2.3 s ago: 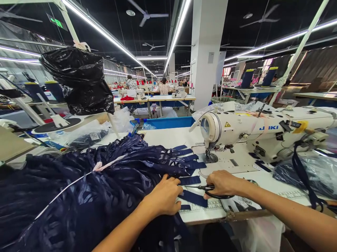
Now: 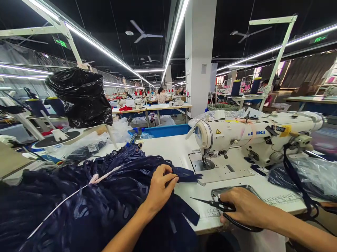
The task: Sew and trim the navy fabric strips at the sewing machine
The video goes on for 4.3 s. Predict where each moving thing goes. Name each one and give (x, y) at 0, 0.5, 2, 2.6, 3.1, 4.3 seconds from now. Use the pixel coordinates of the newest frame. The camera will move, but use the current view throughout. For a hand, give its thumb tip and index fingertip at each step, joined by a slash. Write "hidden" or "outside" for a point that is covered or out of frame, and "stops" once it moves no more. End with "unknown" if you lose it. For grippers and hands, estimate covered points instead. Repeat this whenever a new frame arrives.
black scissors: (223, 207) (210, 196) (217, 238) (213, 215) (212, 203) (210, 197)
left hand: (176, 178)/(178, 181) (164, 166)/(165, 172) (181, 219)/(181, 223) (181, 220)/(181, 224) (180, 221)/(181, 225) (178, 222)/(182, 228)
right hand: (221, 217)/(235, 213) (205, 201)/(214, 199) outside/(229, 236) (216, 218)/(221, 211) (215, 208)/(217, 197) (209, 204)/(213, 196)

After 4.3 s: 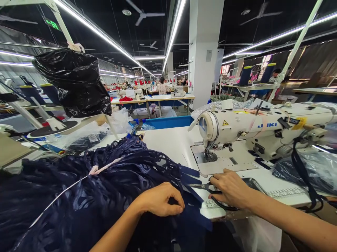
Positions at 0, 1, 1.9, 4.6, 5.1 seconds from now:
black scissors: (212, 188) (208, 185) (205, 178) hidden hidden
tied bundle of navy fabric strips: (96, 195) (96, 195) (96, 195) (90, 195) (93, 206)
left hand: (180, 213)/(184, 218) (181, 212)/(189, 197) (181, 211)/(186, 204) (178, 198)/(178, 203) (178, 218)/(182, 212)
right hand: (211, 195)/(215, 187) (204, 193)/(213, 190) (200, 184)/(208, 181) unknown

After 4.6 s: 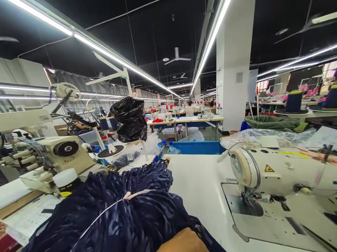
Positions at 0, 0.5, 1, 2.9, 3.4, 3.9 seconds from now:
tied bundle of navy fabric strips: (124, 213) (124, 226) outside outside outside (143, 251)

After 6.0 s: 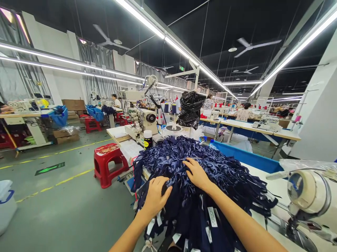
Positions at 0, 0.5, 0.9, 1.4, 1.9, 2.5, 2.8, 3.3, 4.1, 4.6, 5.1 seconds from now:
tied bundle of navy fabric strips: (195, 183) (194, 182) (195, 180) (194, 182) (199, 184) (200, 185) (197, 183) (202, 185) (201, 186) (197, 184) (192, 185)
left hand: (170, 187)/(170, 182) (158, 182)/(160, 177) (180, 184)/(185, 177) (162, 189)/(170, 177) (155, 181)/(161, 168) (158, 189)/(164, 176) (160, 195)/(165, 192) (148, 189)/(151, 190) (156, 182)/(151, 195) (168, 209)/(173, 211) (214, 224)/(223, 213)
right hand: (188, 171)/(183, 164) (207, 174)/(204, 177) (206, 169)/(205, 177) (211, 175)/(211, 184) (214, 172)/(215, 181) (207, 191)/(209, 198) (219, 189)/(219, 197) (227, 191)/(225, 197) (227, 191)/(225, 199) (226, 189)/(223, 197) (222, 192)/(218, 199)

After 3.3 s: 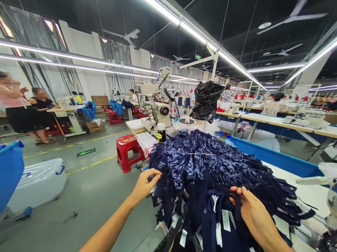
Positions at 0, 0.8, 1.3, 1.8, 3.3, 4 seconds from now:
tied bundle of navy fabric strips: (213, 178) (212, 180) (208, 177) (203, 177) stops
left hand: (160, 176)/(163, 177) (167, 170)/(163, 181) (178, 195)/(182, 198) (224, 217)/(235, 208) (201, 166)/(200, 167) (183, 166)/(183, 170)
right hand: (241, 187)/(238, 193) (241, 188)/(239, 195) (240, 185)/(236, 193) (235, 187)/(230, 194) (232, 185)/(222, 176) (227, 186)/(221, 177)

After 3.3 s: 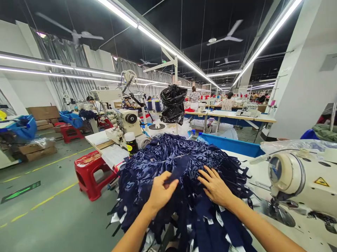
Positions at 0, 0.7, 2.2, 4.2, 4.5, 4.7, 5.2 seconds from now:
tied bundle of navy fabric strips: (182, 182) (182, 181) (178, 173) (178, 173) (179, 177) (174, 171) (177, 174)
left hand: (173, 177)/(173, 179) (156, 181)/(157, 185) unknown

